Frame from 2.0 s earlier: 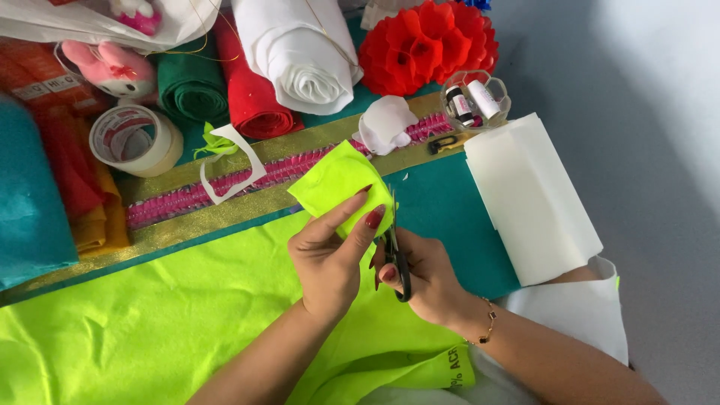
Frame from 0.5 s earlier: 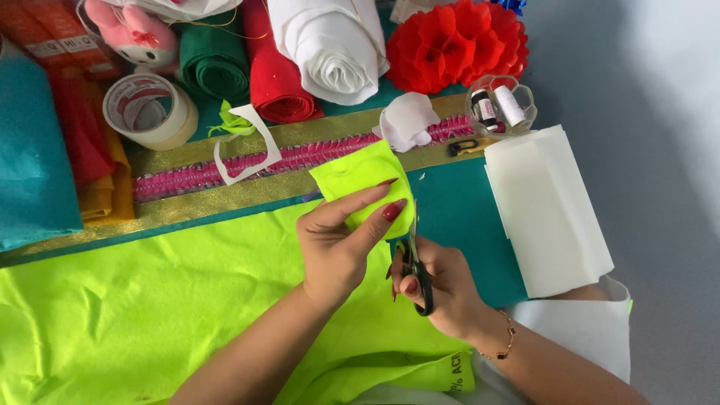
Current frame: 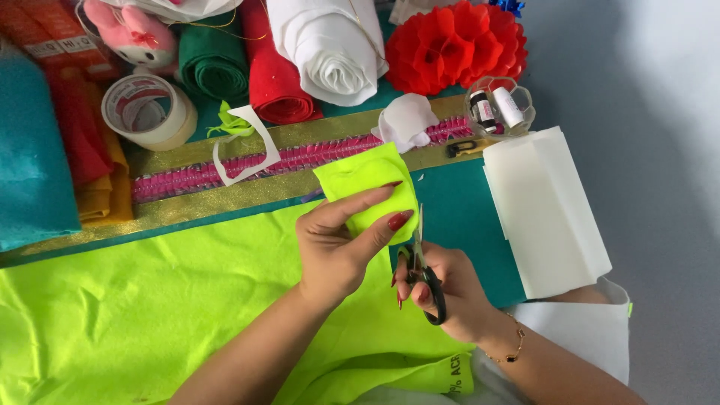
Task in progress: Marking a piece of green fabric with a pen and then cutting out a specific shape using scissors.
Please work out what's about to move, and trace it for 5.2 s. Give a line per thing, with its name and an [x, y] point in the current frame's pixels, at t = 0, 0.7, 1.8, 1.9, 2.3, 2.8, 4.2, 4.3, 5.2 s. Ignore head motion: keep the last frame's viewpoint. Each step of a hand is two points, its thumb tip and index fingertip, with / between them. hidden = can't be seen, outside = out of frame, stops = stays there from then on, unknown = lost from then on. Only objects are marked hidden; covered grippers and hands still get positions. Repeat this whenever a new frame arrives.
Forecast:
black-handled scissors: [419, 264] [415, 266] [419, 264] [420, 263] [426, 266] [429, 265] [430, 270] [430, 270] [433, 276]
left hand: [399, 222]/[390, 192] [398, 218]/[382, 190] [408, 229]/[396, 201] [403, 231]/[390, 201] [407, 232]/[395, 200] [411, 235]/[399, 202] [411, 234]/[397, 203] [412, 233]/[398, 206] [405, 228]/[387, 195]
right hand: [416, 289]/[399, 283] [416, 287]/[390, 279] [418, 296]/[397, 283] [419, 295]/[401, 286] [429, 296]/[404, 287] [430, 293]/[402, 274] [433, 298]/[409, 290] [431, 296]/[410, 288] [434, 301]/[414, 297]

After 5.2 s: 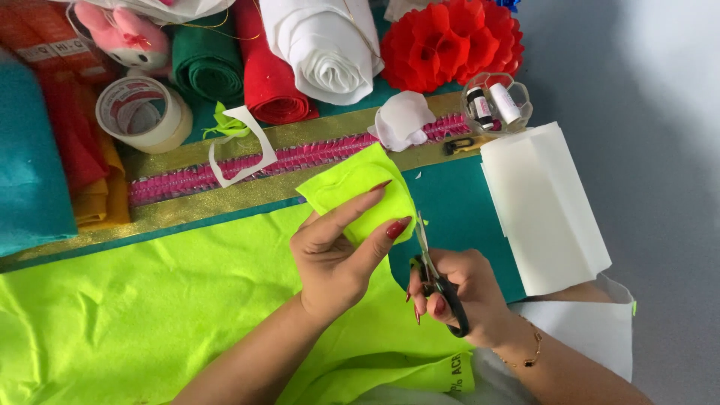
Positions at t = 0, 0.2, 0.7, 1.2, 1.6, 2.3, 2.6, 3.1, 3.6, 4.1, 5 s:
small neon green fabric piece: [360, 194] [358, 192] [360, 191] [366, 194] [366, 195] [367, 203] [371, 208] [372, 209] [375, 217] [373, 224] [376, 227]
left hand: [401, 227]/[382, 194] [398, 228]/[378, 194] [396, 227]/[382, 196] [402, 231]/[388, 199] [403, 232]/[389, 200] [400, 234]/[396, 211] [403, 236]/[397, 215] [399, 235]/[399, 221] [404, 239]/[400, 214] [399, 236]/[399, 225] [398, 231]/[339, 166]
right hand: [432, 301]/[412, 297] [426, 307]/[415, 299] [424, 305]/[417, 298] [427, 302]/[415, 297] [428, 303]/[414, 294] [414, 302]/[414, 293] [417, 301]/[414, 297] [424, 310]/[412, 300] [424, 311]/[413, 303] [421, 317]/[409, 305] [425, 312]/[414, 301]

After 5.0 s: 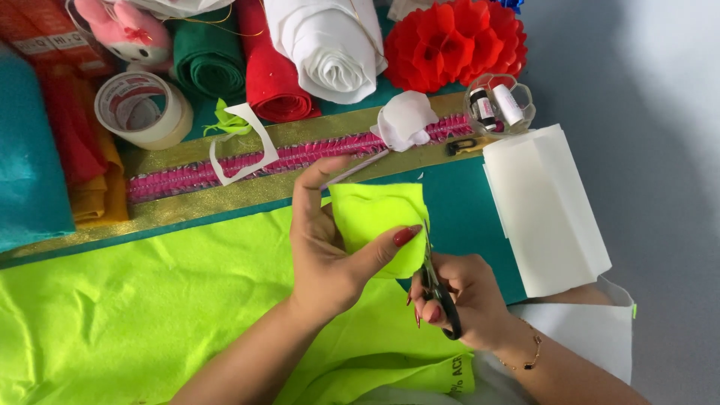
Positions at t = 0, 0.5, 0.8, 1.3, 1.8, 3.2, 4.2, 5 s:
small neon green fabric piece: [380, 226] [379, 226] [383, 232] [383, 236] [384, 239] [389, 243] [388, 250] [378, 251]
left hand: [403, 230]/[344, 164] [405, 227]/[358, 151] [409, 231]/[355, 148] [410, 238]/[365, 144] [410, 240]/[371, 144] [413, 248]/[381, 145] [412, 247]/[385, 148] [406, 250]/[387, 147]
right hand: [428, 312]/[415, 301] [416, 307]/[414, 300] [423, 309]/[414, 301] [427, 312]/[413, 305] [428, 312]/[410, 304] [430, 310]/[415, 303] [431, 310]/[422, 301] [422, 310]/[436, 303]

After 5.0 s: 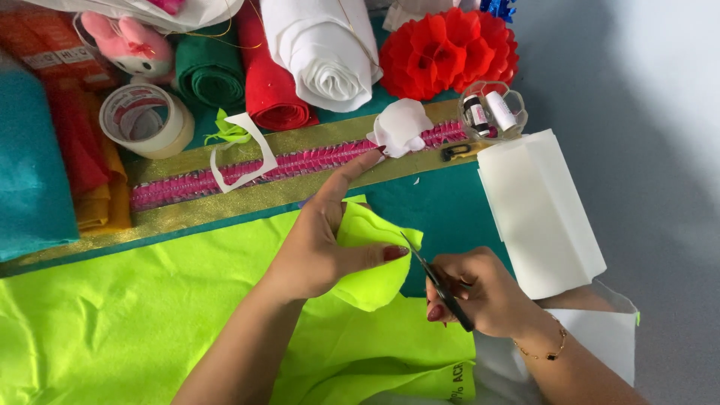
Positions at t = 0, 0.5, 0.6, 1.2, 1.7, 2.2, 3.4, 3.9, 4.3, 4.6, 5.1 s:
small neon green fabric piece: [374, 254] [372, 257] [372, 258] [381, 267] [384, 253] [387, 257] [385, 268] [386, 274] stops
black-handled scissors: [436, 281] [441, 283] [441, 282] [444, 291] [446, 281] [447, 287] [443, 289] [447, 293] stops
left hand: [400, 253]/[381, 154] [403, 254]/[386, 160] [403, 256]/[387, 160] [411, 268]/[398, 167] [405, 246]/[389, 159] [408, 250]/[387, 156] [411, 264]/[390, 156] [414, 272]/[401, 165] [417, 277]/[410, 168] stops
right hand: [418, 313]/[432, 306] [429, 307]/[442, 306] [429, 308]/[447, 308] [427, 323]/[439, 312] [432, 302]/[444, 306] [431, 311]/[439, 309] [430, 315]/[444, 316] [438, 328]/[454, 321] [435, 325]/[453, 321] [437, 326]/[456, 319] [439, 317]/[475, 315]

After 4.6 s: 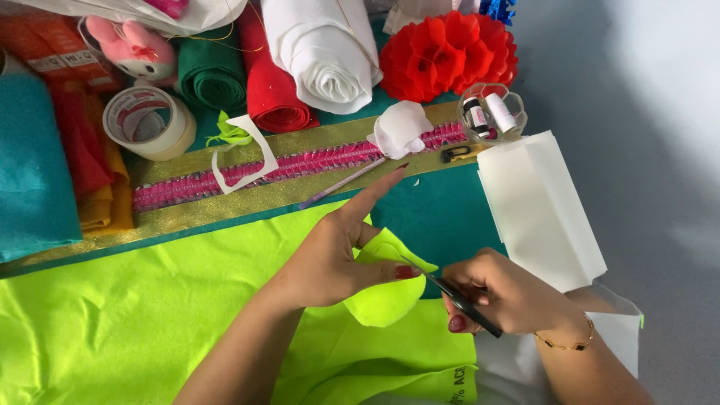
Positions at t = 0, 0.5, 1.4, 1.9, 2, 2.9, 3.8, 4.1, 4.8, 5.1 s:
small neon green fabric piece: [386, 277] [388, 278] [394, 291] [394, 290] [396, 287] [404, 262] [407, 267] [407, 261] stops
black-handled scissors: [449, 294] [450, 294] [454, 303] [451, 299] [450, 295] [459, 281] [457, 285] [455, 277] stops
left hand: [415, 276]/[405, 171] [418, 275]/[406, 170] [425, 287]/[421, 178] [425, 288]/[421, 178] [427, 281]/[415, 175] [412, 249]/[405, 246] [419, 255]/[411, 254] [421, 250]/[418, 248] [419, 247]/[421, 254] [420, 250]/[423, 258]
right hand: [436, 327]/[456, 320] [439, 319]/[474, 316] [442, 331]/[473, 321] [438, 333]/[465, 325] [438, 327]/[460, 321] [439, 312]/[457, 313] [440, 319]/[453, 317] [439, 312]/[448, 310] [446, 305]/[456, 309] [444, 305]/[455, 309]

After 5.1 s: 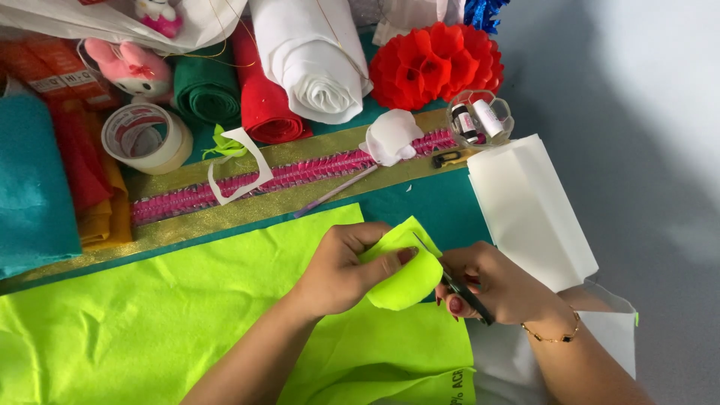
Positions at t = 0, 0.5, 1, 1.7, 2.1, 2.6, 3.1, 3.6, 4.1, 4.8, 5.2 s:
small neon green fabric piece: [403, 264] [404, 261] [407, 259] [409, 259] [403, 266] [401, 274] [401, 271] [403, 277] [395, 292] [383, 301] [376, 314]
black-handled scissors: [451, 280] [447, 281] [451, 283] [448, 279] [446, 284] [443, 287] [442, 287] [442, 291] [443, 296] [442, 299] [448, 307]
left hand: [411, 253]/[413, 260] [393, 241]/[395, 266] [400, 244]/[404, 263] [399, 241]/[407, 260] [409, 248]/[409, 272] [410, 250]/[378, 281] [403, 246]/[356, 268] [408, 255]/[362, 276] [410, 271]/[362, 282] [408, 282]/[352, 279] [408, 296]/[349, 283]
right hand: [435, 306]/[448, 310] [433, 304]/[441, 314] [439, 311]/[446, 318] [439, 305]/[437, 312] [437, 312]/[444, 316] [447, 314]/[435, 313] [438, 312]/[436, 313] [450, 317]/[434, 317] [442, 321]/[446, 324] [432, 330]/[449, 329] [440, 335]/[485, 315]

